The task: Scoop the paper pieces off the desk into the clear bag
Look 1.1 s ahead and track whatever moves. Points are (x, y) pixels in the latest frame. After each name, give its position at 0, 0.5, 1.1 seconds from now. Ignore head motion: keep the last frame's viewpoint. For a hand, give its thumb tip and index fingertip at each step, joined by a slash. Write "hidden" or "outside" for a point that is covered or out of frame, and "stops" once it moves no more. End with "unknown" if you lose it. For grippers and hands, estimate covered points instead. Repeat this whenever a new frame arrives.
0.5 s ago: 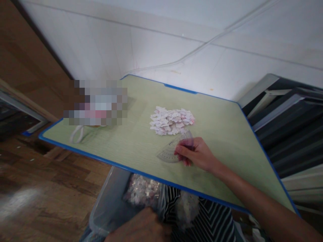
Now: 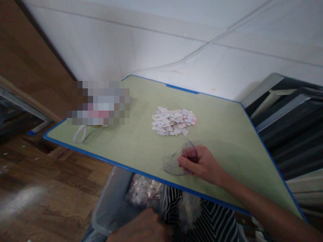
clear plastic protractor: (180, 159) (177, 157) (176, 167)
right hand: (177, 160)/(191, 170) (173, 155)/(180, 166) (170, 172)/(184, 178)

